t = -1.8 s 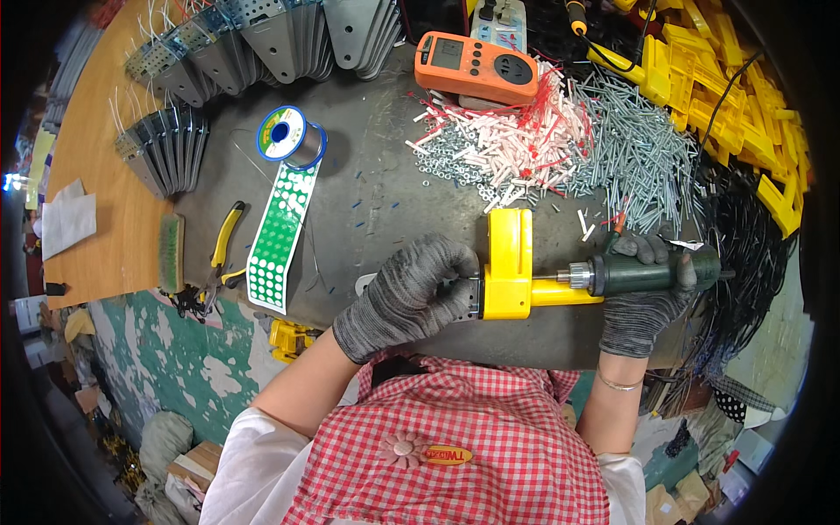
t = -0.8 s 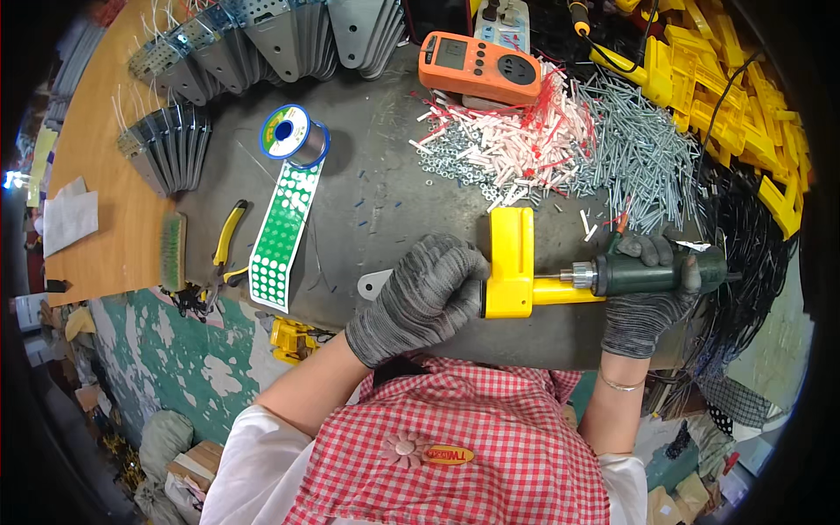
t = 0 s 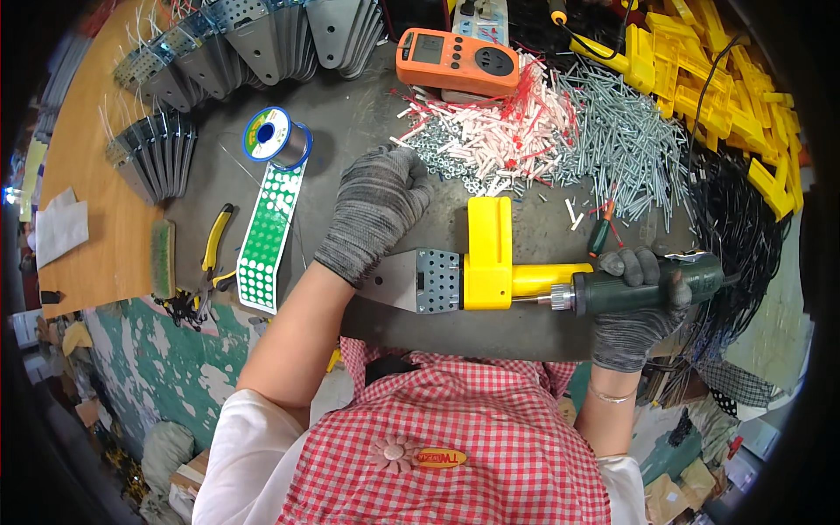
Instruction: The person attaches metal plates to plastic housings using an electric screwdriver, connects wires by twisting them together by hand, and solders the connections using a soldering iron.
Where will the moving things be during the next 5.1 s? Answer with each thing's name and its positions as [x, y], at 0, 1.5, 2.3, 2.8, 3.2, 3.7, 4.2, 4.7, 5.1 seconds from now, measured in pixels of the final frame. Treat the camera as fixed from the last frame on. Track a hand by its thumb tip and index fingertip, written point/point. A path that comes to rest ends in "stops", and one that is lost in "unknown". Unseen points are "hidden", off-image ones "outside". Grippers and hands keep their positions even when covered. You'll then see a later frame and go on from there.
yellow plastic housing with metal plate: [487, 281] [486, 281] [492, 275] [503, 272] [493, 274] [498, 271] [499, 271] [489, 272] [484, 283]
dark green electric screwdriver: [633, 289] [627, 309] [636, 306] [685, 169] [684, 187] stops
black power cord: hidden hidden hidden hidden hidden [671, 284] [656, 304] [669, 309] [674, 261]
left hand: [420, 183]/[411, 171] [438, 309]/[444, 292] [439, 300]/[446, 247] [437, 307]/[440, 276] [437, 316]/[429, 279] [446, 315]/[445, 275] [440, 306]/[438, 278] [437, 308]/[434, 274] [438, 315]/[438, 277]
right hand: [685, 278]/[668, 261] [677, 306]/[666, 279] [677, 299]/[656, 294] [678, 194]/[693, 181] [723, 265]/[729, 264] [659, 305]/[662, 300] [601, 405]/[600, 392] [578, 398]/[571, 384] [570, 213]/[564, 204]

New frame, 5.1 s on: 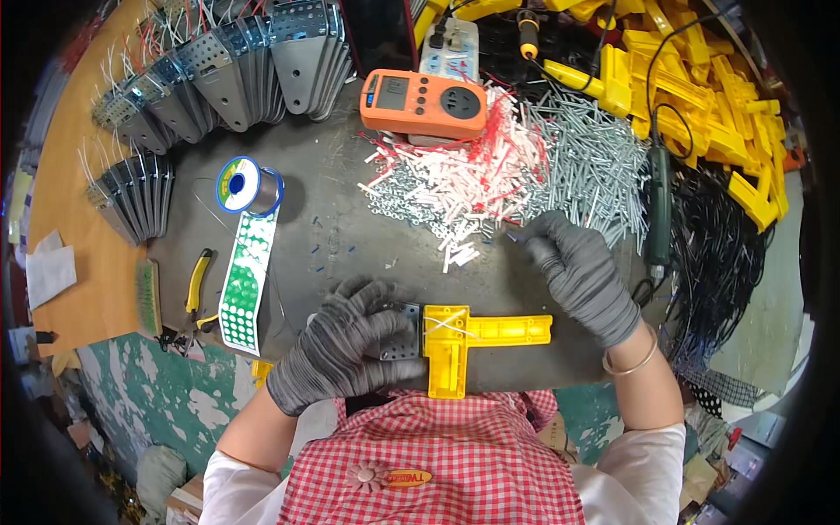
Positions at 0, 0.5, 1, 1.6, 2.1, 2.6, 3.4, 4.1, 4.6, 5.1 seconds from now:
black power cord: [643, 291] [618, 287] [617, 290] [615, 294] [614, 292] [620, 286] [620, 290] stops
small white insulating sleeve: hidden hidden [461, 252] hidden hidden hidden [508, 305] [505, 313] [502, 319] hidden
left hand: [407, 356]/[404, 321] [430, 261]/[439, 238] [455, 286]/[468, 260] [456, 306]/[471, 285] [460, 312]/[472, 288] [458, 321]/[474, 299] [461, 280]/[473, 258] [467, 284]/[476, 266] [461, 297]/[475, 274] [463, 303]/[477, 278]
right hand: [534, 252]/[530, 240] [488, 278]/[491, 274] [482, 276]/[477, 276] [483, 310]/[485, 302] [484, 311]/[487, 304] [502, 301]/[494, 285] [494, 277]/[490, 285] [495, 283]/[493, 285] [493, 289]/[491, 290] [494, 300]/[495, 299]

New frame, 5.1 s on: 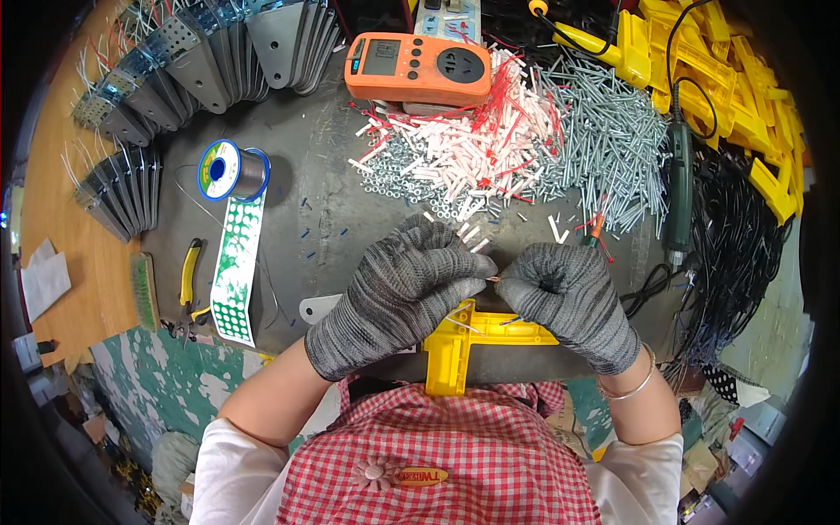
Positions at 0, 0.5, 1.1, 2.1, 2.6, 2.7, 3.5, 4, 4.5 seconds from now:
yellow plastic housing with metal plate: [451, 327] [451, 327] [451, 327] [451, 327] [451, 327] [451, 327] [451, 327] [451, 330] [459, 297]
small white insulating sleeve: hidden hidden hidden hidden [521, 321] [501, 311] hidden hidden hidden
left hand: [471, 292]/[487, 265] [472, 292]/[487, 268] [465, 288]/[475, 273] [471, 289]/[481, 271] [486, 307]/[496, 286] [482, 299]/[492, 278] [418, 219]/[411, 168] [436, 347]/[433, 318] [437, 318]/[442, 295]
right hand: [505, 290]/[507, 288] [504, 292]/[508, 293] [505, 285]/[507, 283] [502, 287]/[504, 285] [506, 299]/[496, 269] [514, 306]/[501, 266] [497, 297]/[497, 287] [512, 324]/[508, 309] [492, 271]/[499, 247]

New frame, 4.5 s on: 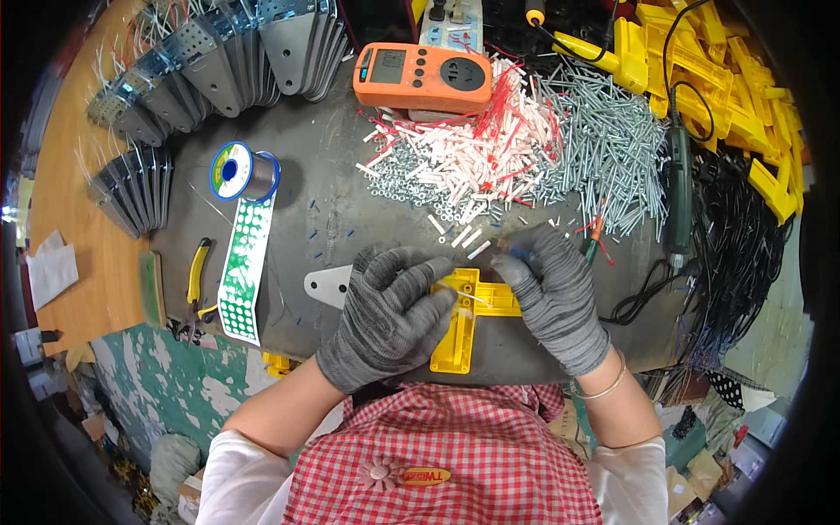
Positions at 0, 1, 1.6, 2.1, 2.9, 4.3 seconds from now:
black power cord: [640, 294] [648, 268] [634, 288] [645, 284] [638, 267] [633, 284]
short red wire piece: hidden [510, 209] [471, 296] [510, 275] hidden [481, 282]
left hand: [440, 318]/[445, 295] [483, 240]/[480, 232] [442, 325]/[433, 303] [455, 318]/[449, 295] [472, 295]/[476, 274] [467, 296]/[466, 282]
right hand: [494, 271]/[501, 248] [511, 225]/[504, 219] [486, 316]/[503, 299] [501, 292]/[509, 277] [521, 281]/[518, 267] [495, 302]/[498, 280]

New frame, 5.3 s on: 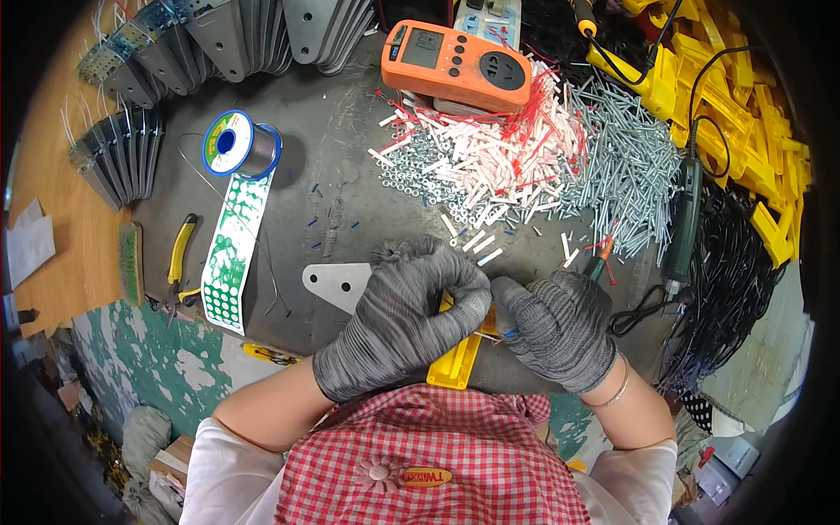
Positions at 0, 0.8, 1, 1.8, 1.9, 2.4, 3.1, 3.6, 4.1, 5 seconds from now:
black power cord: [639, 311] [651, 301] [645, 306] [643, 313] [638, 315] [634, 317] [635, 316] [635, 318] [638, 321] [599, 353]
left hand: [481, 308]/[473, 293] [473, 306]/[466, 288] [473, 306]/[467, 285] [445, 353]/[470, 342] [447, 355]/[474, 343] [459, 357]/[473, 338] [463, 346]/[476, 325] [464, 356]/[478, 336] [448, 351]/[458, 346] [232, 345]/[215, 333]
right hand: [503, 322]/[500, 288] [506, 286]/[503, 288] [506, 308]/[499, 287] [519, 377]/[527, 348] [490, 377]/[504, 339] [501, 354]/[499, 338] [500, 351]/[506, 338] [503, 370]/[503, 355] [500, 360]/[504, 347] [562, 10]/outside

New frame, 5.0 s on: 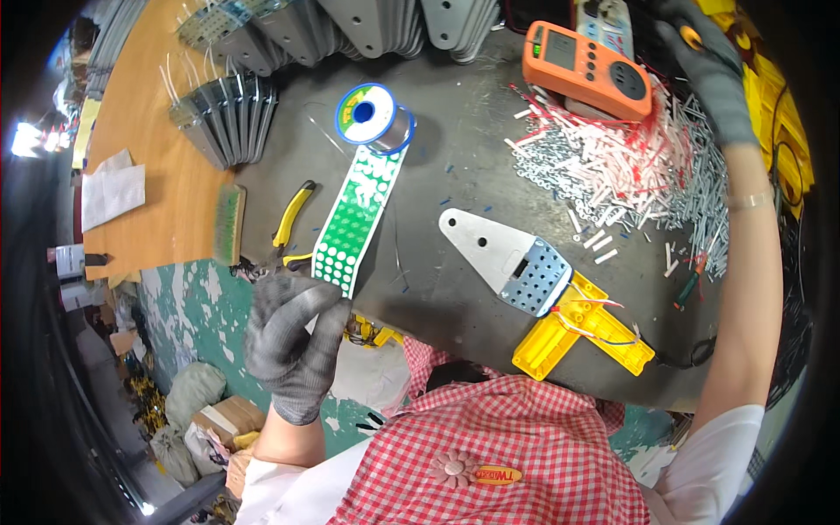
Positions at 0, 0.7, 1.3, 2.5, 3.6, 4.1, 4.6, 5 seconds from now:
black and orange soldering iron: [688, 35] [742, 188] [694, 194] [670, 225] [696, 231] [686, 233] [691, 245] [685, 252]
thin silver solder wire: [399, 256] [495, 235] [501, 234] [495, 234] [490, 228] [490, 235] [474, 202] [464, 217]
left hand: [344, 309]/[332, 294] [577, 311]/[592, 292] [582, 309]/[601, 288] [566, 342]/[590, 321] [559, 341]/[565, 330] [566, 342]/[578, 332] [540, 311]/[550, 295] [559, 339]/[572, 324]
right hand: [665, 23]/[667, 1] [756, 163]/[737, 157] [692, 153]/[673, 145] [665, 188]/[650, 191] [695, 199]/[681, 196] [691, 204]/[677, 187] [697, 210]/[681, 186] [683, 215]/[680, 197]

